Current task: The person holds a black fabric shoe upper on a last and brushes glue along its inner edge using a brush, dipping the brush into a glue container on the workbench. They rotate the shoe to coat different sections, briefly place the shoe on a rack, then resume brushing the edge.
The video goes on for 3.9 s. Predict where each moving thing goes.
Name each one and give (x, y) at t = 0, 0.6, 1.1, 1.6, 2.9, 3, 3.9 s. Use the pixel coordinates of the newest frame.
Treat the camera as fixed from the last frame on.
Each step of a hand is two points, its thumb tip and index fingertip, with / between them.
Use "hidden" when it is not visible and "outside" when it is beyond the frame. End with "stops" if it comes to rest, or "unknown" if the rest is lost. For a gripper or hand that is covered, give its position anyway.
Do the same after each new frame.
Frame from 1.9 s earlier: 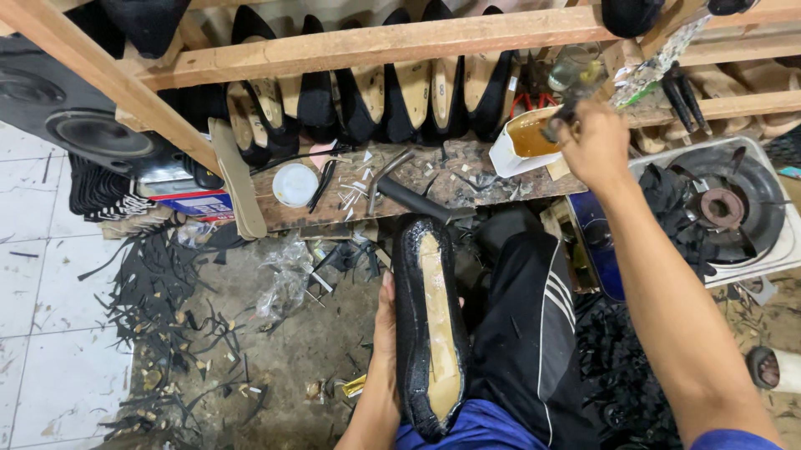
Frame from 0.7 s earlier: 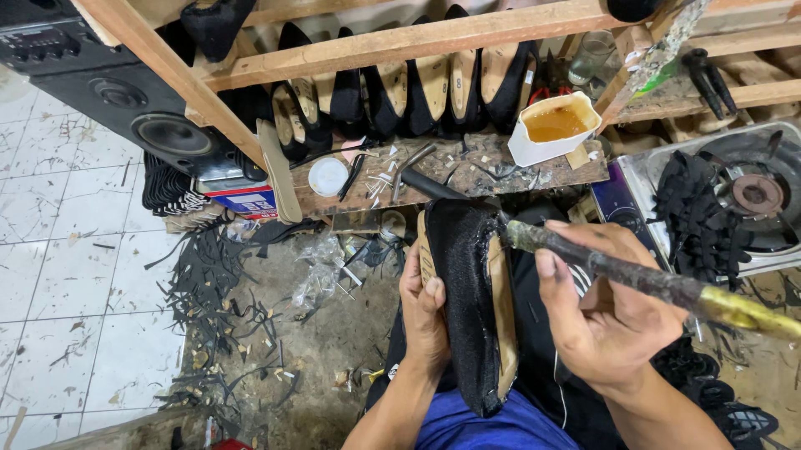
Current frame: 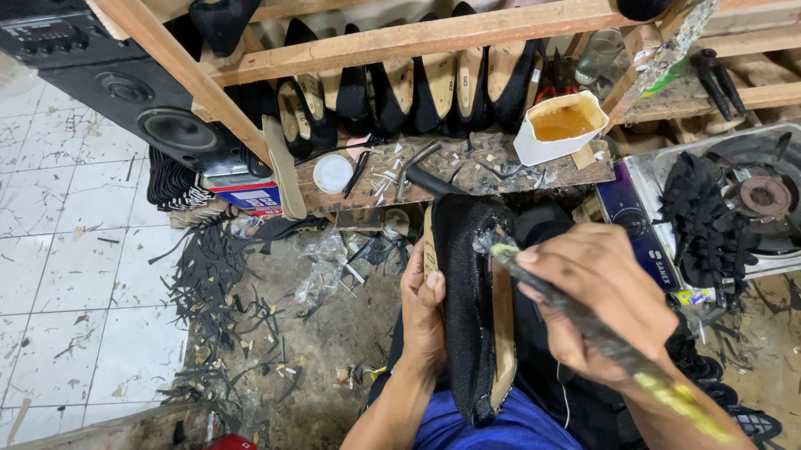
black shoe on a wooden last: (473, 304) (476, 308) (474, 312) (478, 315) (469, 300) (469, 300) (460, 280)
glue brush with yellow-tipped handle: (601, 335) (619, 330) (582, 344) (586, 336) (566, 345) (571, 336) (541, 390)
left hand: (443, 271)/(444, 227) (446, 275)/(450, 227) (437, 271)/(456, 229) (440, 265)/(456, 235) (427, 246)/(449, 231) (432, 245)/(452, 232) (411, 232)/(440, 222)
right hand: (526, 277)/(539, 259) (539, 270)/(544, 251) (520, 288)/(519, 265) (531, 274)/(518, 251) (512, 299)/(512, 278) (516, 299)/(514, 269) (505, 349)/(496, 321)

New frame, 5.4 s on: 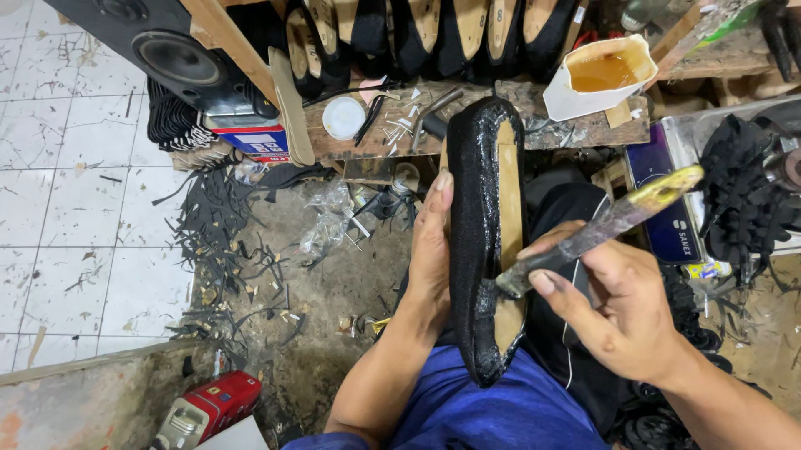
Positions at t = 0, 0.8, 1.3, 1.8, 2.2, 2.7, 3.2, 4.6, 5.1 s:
black shoe on a wooden last: (486, 238) (498, 257) (496, 258) (491, 257) (484, 250) (465, 224) (490, 213) outside outside
glue brush with yellow-tipped handle: (598, 230) (659, 160) (684, 134) (689, 130) (570, 229) (532, 287) (659, 175) (621, 204) (621, 200)
left hand: (446, 180)/(471, 167) (464, 209)/(484, 178) (462, 222)/(475, 174) (460, 219)/(473, 175) (438, 187)/(474, 171) (427, 169)/(468, 164) (421, 170)/(463, 146) outside outside
right hand: (543, 277)/(534, 259) (564, 199)/(567, 181) (575, 173)/(589, 157) (580, 171)/(584, 159) (529, 205)/(529, 186) (515, 275)/(507, 237) (619, 161)/(646, 128) (632, 212)/(639, 183) (646, 198)/(626, 179)

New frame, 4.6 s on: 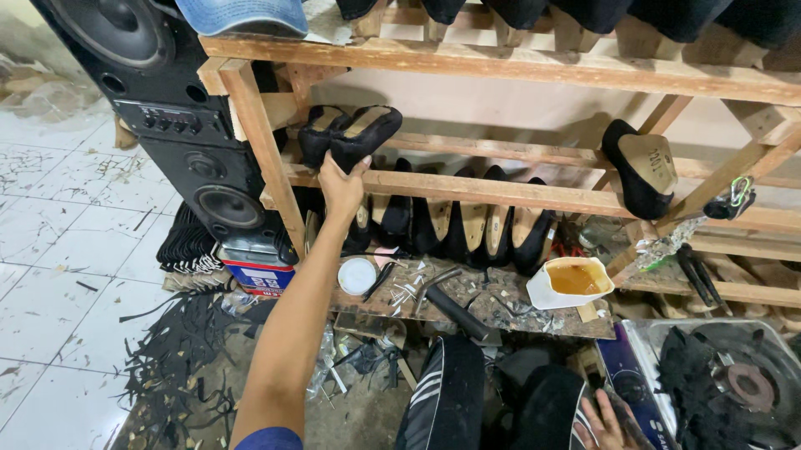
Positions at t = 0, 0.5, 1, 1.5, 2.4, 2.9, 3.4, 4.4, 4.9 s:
black shoe on a wooden last: (364, 134) (358, 134) (358, 134) (356, 136) (344, 140) stops
black shoe on a wooden last: (641, 167) (641, 167) (641, 167) (641, 167) (628, 165) (592, 161) (543, 388) (475, 387) (469, 406)
glue brush with yellow-tipped handle: (598, 394) (598, 389) (596, 394) (595, 393) (592, 424) outside outside (620, 276) (571, 266)
left hand: (370, 156)/(349, 145) (367, 151)/(342, 141) (368, 145)/(346, 143) (368, 150)/(329, 133) (644, 198)/(619, 164) (591, 160)/(583, 150) (478, 318)/(494, 329) (448, 356)/(492, 356) (444, 371)/(481, 375)
right hand: (610, 404)/(611, 374) (621, 392)/(599, 369) (572, 414)/(576, 385) (586, 404)/(598, 375) (569, 427)/(608, 409) outside/(652, 438) outside (595, 280)/(597, 277) (566, 284)/(578, 282)

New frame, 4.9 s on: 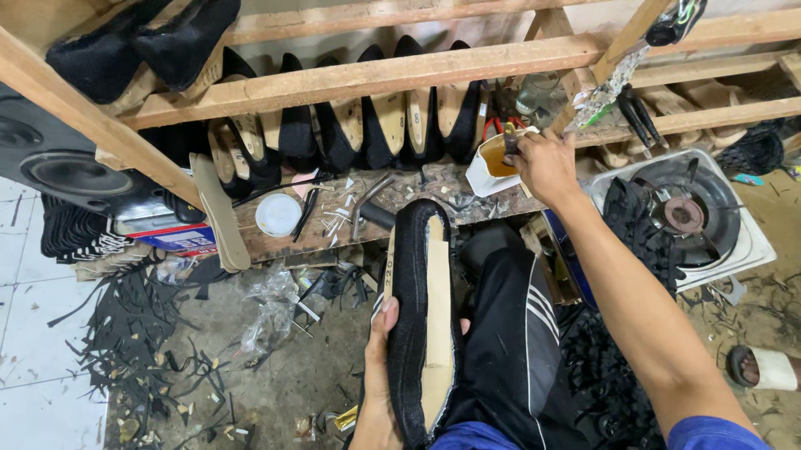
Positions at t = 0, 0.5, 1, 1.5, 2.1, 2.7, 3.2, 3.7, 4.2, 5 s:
black shoe on a wooden last: (422, 321) (426, 310) (447, 321) (449, 334) (452, 336) (444, 330) (445, 330) (446, 328) (440, 324) (424, 316)
glue brush with yellow-tipped handle: (511, 140) (545, 132) (595, 268) (612, 311) (607, 343) (606, 374) (604, 389) (603, 395) (575, 441) (586, 407)
left hand: (387, 300)/(429, 288) (390, 292)/(439, 286) (417, 315)/(430, 273) (427, 337)/(430, 278) (429, 338)/(432, 280) (420, 338)/(426, 284) (421, 336)/(419, 278) (422, 336)/(420, 280) (413, 335)/(424, 281) (392, 308)/(428, 278)
right hand: (508, 161)/(519, 155) (535, 153)/(544, 148) (529, 266)/(539, 243) (521, 288)/(534, 266) (523, 306)/(535, 294) (532, 326)/(533, 320) (518, 339)/(530, 329) (520, 347)/(531, 336) (507, 383)/(519, 372) (514, 387)/(501, 367)

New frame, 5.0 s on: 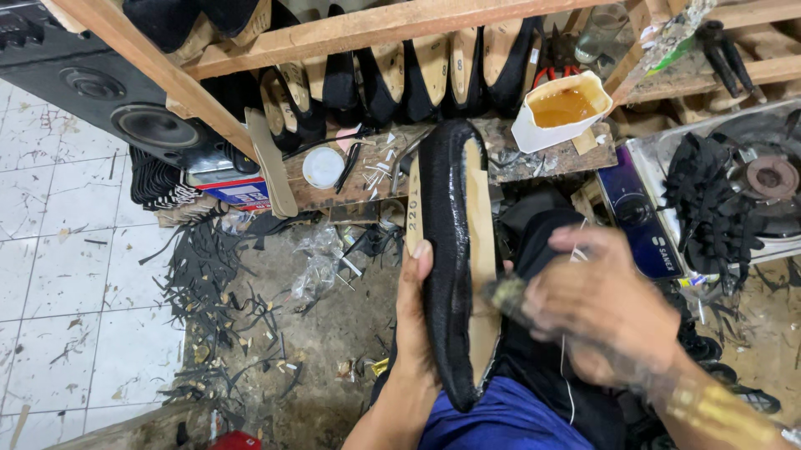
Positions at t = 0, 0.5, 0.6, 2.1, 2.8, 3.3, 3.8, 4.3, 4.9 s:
black shoe on a wooden last: (454, 262) (452, 262) (449, 258) (477, 241) (464, 237) (475, 242) (481, 243) stops
glue brush with yellow-tipped handle: (613, 356) (572, 85) (567, 89) (627, 226) (625, 315) (609, 367) (599, 376) (592, 393) (607, 278)
left hand: (420, 248)/(460, 226) (408, 258)/(418, 216) (404, 258)/(418, 212) (455, 274)/(443, 196) (437, 265)/(431, 191) (447, 253)/(442, 189) (447, 247)/(445, 191) (445, 243)/(452, 194) (459, 255)/(459, 191)
right hand: (539, 334)/(526, 312) (560, 111)/(572, 107) (561, 112)/(570, 108) (548, 239)/(546, 222) (541, 301)/(541, 277) (522, 318)/(529, 297) (532, 331)/(527, 303) (535, 350)/(538, 336) (532, 318)/(529, 300)

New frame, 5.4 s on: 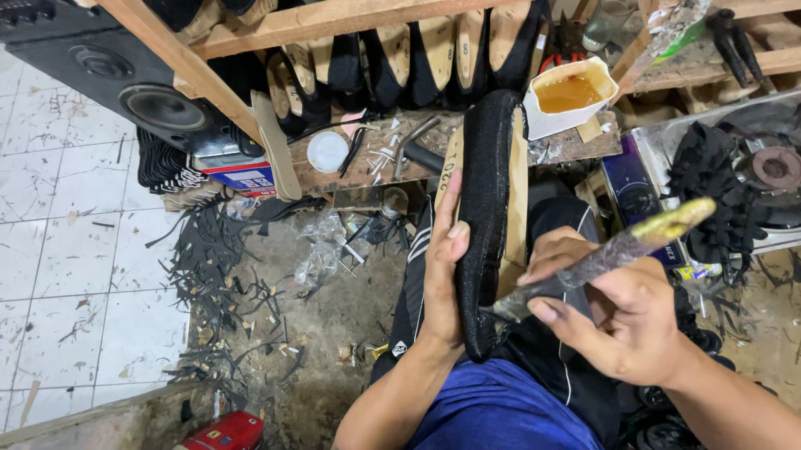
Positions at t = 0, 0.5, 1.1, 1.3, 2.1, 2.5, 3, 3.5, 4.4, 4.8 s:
black shoe on a wooden last: (489, 222) (491, 224) (506, 230) (506, 239) (458, 246) (456, 236) (466, 234) (512, 207) (509, 218) (510, 221)
glue brush with yellow-tipped handle: (601, 261) (605, 251) (606, 344) (605, 325) (608, 73) (601, 66) (620, 53) (690, 180) (674, 265) (687, 244)
left hand: (462, 233)/(462, 168) (465, 236)/(464, 170) (463, 239)/(481, 178) (466, 235)/(489, 185) (471, 305)/(421, 231) (482, 285)/(429, 217) (491, 278)/(429, 211) (546, 255)/(483, 205) (546, 269)/(496, 223) (543, 269)/(502, 224)
right hand: (538, 305)/(533, 283) (546, 295)/(543, 278) (544, 314)/(545, 299) (563, 300)/(554, 289) (587, 97)/(601, 92) (586, 90)/(598, 88) (605, 81)/(621, 75) (613, 200)/(614, 188) (574, 270)/(574, 245) (590, 237)/(594, 217)

